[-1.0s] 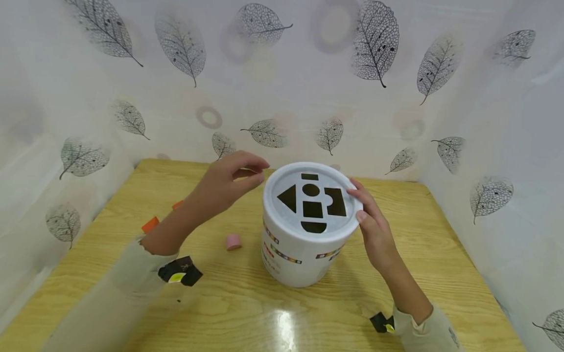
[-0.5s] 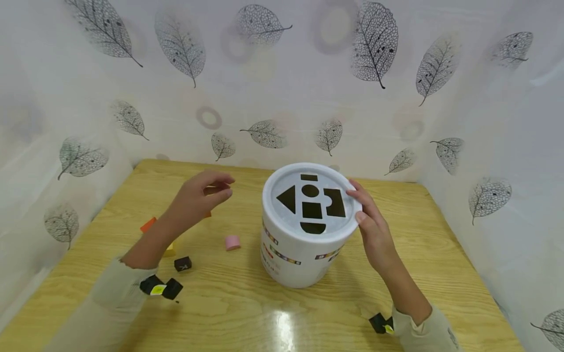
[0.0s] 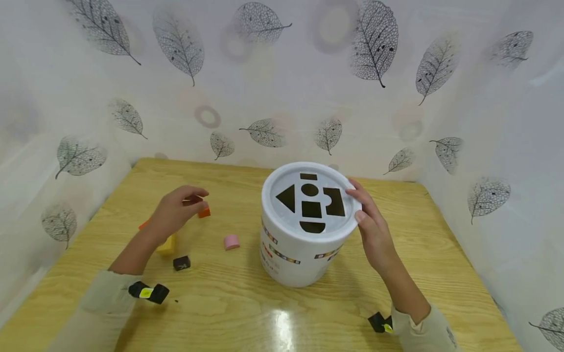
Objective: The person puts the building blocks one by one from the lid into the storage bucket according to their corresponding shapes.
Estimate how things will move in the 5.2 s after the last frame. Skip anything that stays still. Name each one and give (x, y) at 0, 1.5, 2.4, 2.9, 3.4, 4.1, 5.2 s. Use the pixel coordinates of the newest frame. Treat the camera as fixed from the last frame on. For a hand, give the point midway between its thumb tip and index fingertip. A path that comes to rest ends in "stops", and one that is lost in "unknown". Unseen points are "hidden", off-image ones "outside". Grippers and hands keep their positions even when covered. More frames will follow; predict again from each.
orange rectangular block: (204, 212) (204, 209) (209, 198) (225, 182) (257, 168) (302, 166) (312, 176)
left hand: (206, 199) (205, 209) (208, 196) (225, 181) (256, 166) (302, 163) (312, 169)

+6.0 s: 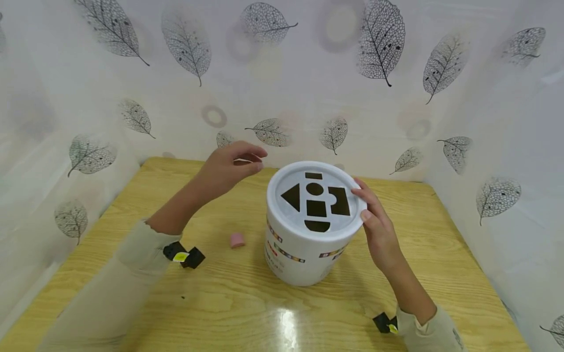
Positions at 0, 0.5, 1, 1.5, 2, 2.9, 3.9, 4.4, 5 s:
orange cylinder block: (184, 205) (184, 205) (184, 205) (184, 205) (186, 204) (198, 194) (235, 181) (269, 173) (309, 178)
left hand: (263, 162) (218, 174) (193, 189) (189, 197) (191, 202) (200, 191) (239, 178) (275, 173) (314, 179)

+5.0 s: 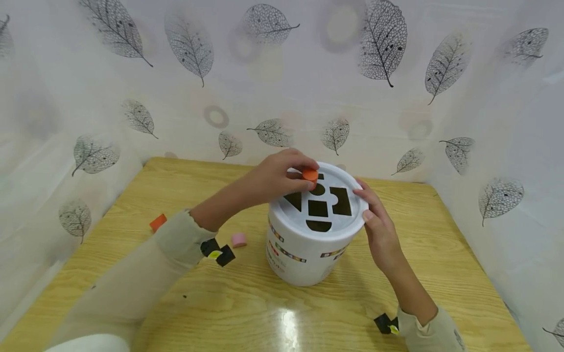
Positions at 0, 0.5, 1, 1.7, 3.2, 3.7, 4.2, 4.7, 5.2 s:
pink semicircular block: (239, 240) (239, 240) (239, 240) (239, 240) (239, 240) (239, 238) (240, 239) (239, 238) (236, 224)
left hand: (316, 179) (326, 183) (323, 179) (268, 175) (246, 230) (243, 234) (241, 236) (243, 237) (240, 223)

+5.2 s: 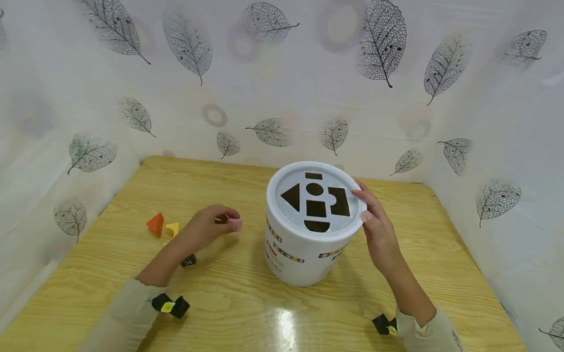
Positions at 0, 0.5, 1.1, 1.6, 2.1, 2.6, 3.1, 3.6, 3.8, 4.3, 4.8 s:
pink semicircular block: (234, 224) (236, 198) (269, 187) (302, 200) (320, 215) (323, 229) hidden hidden hidden hidden hidden
left hand: (238, 222) (242, 198) (276, 191) (308, 206) (325, 221) (328, 223) (293, 207) (222, 196) (196, 197) (162, 214) (158, 221)

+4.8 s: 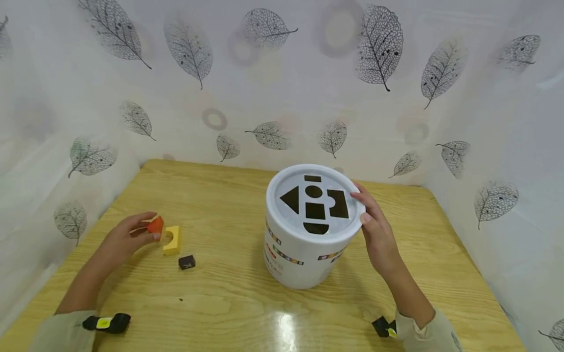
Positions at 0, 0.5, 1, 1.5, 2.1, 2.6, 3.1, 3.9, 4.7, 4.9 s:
orange triangular block: (156, 227) (156, 227) (157, 227) (156, 218) (190, 203) (219, 192) (252, 182) (293, 187) hidden hidden
left hand: (157, 224) (160, 225) (163, 224) (159, 215) (192, 201) (225, 191) (258, 184) (299, 192) (300, 194) (296, 192)

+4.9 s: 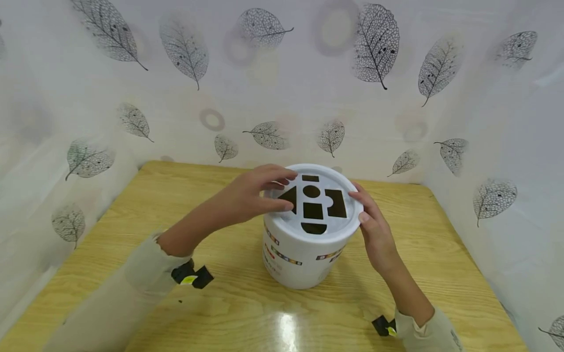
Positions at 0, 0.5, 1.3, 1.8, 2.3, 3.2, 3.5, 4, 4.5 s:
dark brown rectangular block: (185, 263) (185, 263) (185, 263) (185, 263) (185, 262) (186, 262) (193, 254) (224, 224) (252, 184)
left hand: (293, 192) (240, 192) (200, 233) (187, 255) (184, 260) (187, 262) (193, 253) (222, 224) (251, 183)

